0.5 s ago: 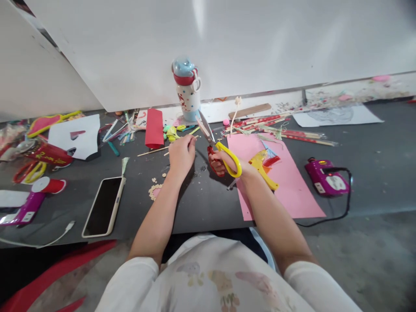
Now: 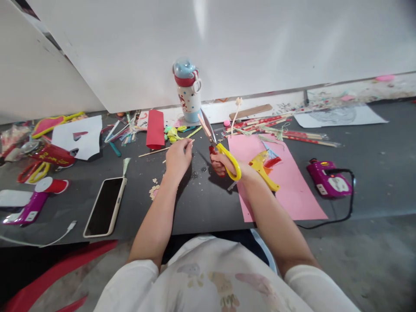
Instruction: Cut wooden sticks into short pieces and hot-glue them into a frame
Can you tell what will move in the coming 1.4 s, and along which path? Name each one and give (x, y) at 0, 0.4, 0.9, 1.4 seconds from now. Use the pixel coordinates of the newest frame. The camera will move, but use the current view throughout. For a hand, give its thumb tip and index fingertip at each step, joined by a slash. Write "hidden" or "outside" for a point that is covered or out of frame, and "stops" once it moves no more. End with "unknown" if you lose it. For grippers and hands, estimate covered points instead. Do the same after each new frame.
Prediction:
short wooden stick piece: (193, 138) (191, 138) (191, 147) (202, 146)
left hand: (192, 143)/(193, 142) (190, 139)/(193, 138) (194, 140)/(195, 144) (202, 147)/(203, 147)

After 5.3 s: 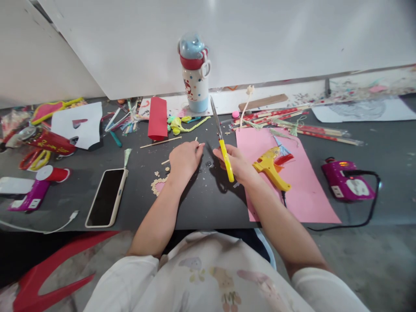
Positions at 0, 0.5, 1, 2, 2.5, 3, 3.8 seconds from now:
scissors with yellow and red handles: (221, 140) hidden hidden (217, 146) (215, 147) stops
short wooden stick piece: (197, 140) (207, 138) (213, 143) (196, 129) (190, 131) stops
left hand: (204, 144)/(198, 151) (210, 142)/(209, 142) (212, 145)/(211, 143) (195, 132)/(200, 130) (194, 135)/(196, 136) (195, 135)/(196, 141) (195, 136)/(196, 142)

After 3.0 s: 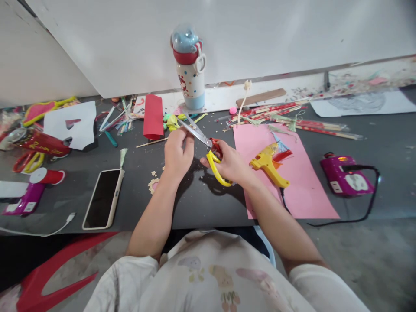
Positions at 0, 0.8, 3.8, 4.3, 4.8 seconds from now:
scissors with yellow and red handles: (211, 146) (210, 147) hidden (215, 130) (213, 141)

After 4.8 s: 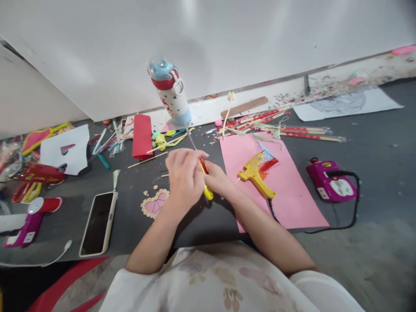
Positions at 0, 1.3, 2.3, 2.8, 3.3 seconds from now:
left hand: (197, 163)/(206, 158) (172, 158)/(176, 159) (175, 156)/(177, 151) (224, 187)/(221, 174) (214, 183)/(220, 178)
right hand: (196, 171)/(199, 172) (193, 179)/(200, 171) (192, 177)/(205, 179) unknown

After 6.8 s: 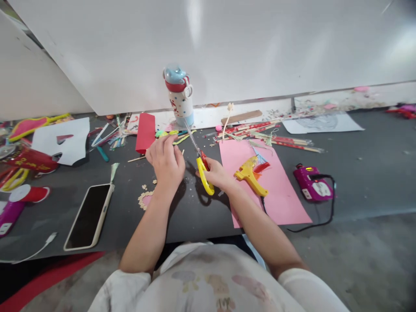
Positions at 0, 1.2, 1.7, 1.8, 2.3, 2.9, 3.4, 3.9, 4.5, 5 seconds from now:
left hand: (177, 148)/(178, 137) (179, 149)/(183, 142) (181, 150)/(186, 145) stops
right hand: (197, 173)/(201, 170) (199, 169)/(209, 166) (197, 171)/(208, 165) (197, 171)/(209, 165) (197, 170)/(210, 165) (198, 169)/(209, 163) (198, 170)/(207, 163) (197, 169)/(207, 163) (198, 168)/(209, 166) (196, 166)/(207, 168)

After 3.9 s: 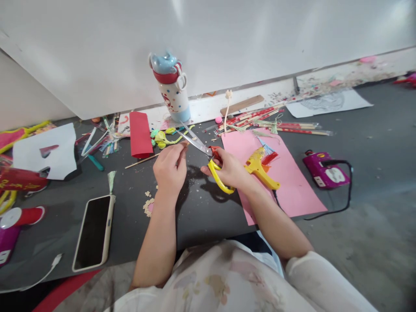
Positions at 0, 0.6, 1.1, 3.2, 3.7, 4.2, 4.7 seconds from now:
scissors with yellow and red handles: (210, 154) (210, 155) (208, 156) (208, 151) (205, 151) (204, 154) (204, 161)
short wooden stick piece: (187, 143) (189, 143) (189, 143) hidden hidden hidden (179, 148)
left hand: (184, 150)/(188, 144) (186, 150)/(189, 144) (183, 151)/(190, 144) (250, 170)/(237, 176) (245, 169)/(233, 175) (207, 160)/(207, 171) (179, 155)/(181, 153)

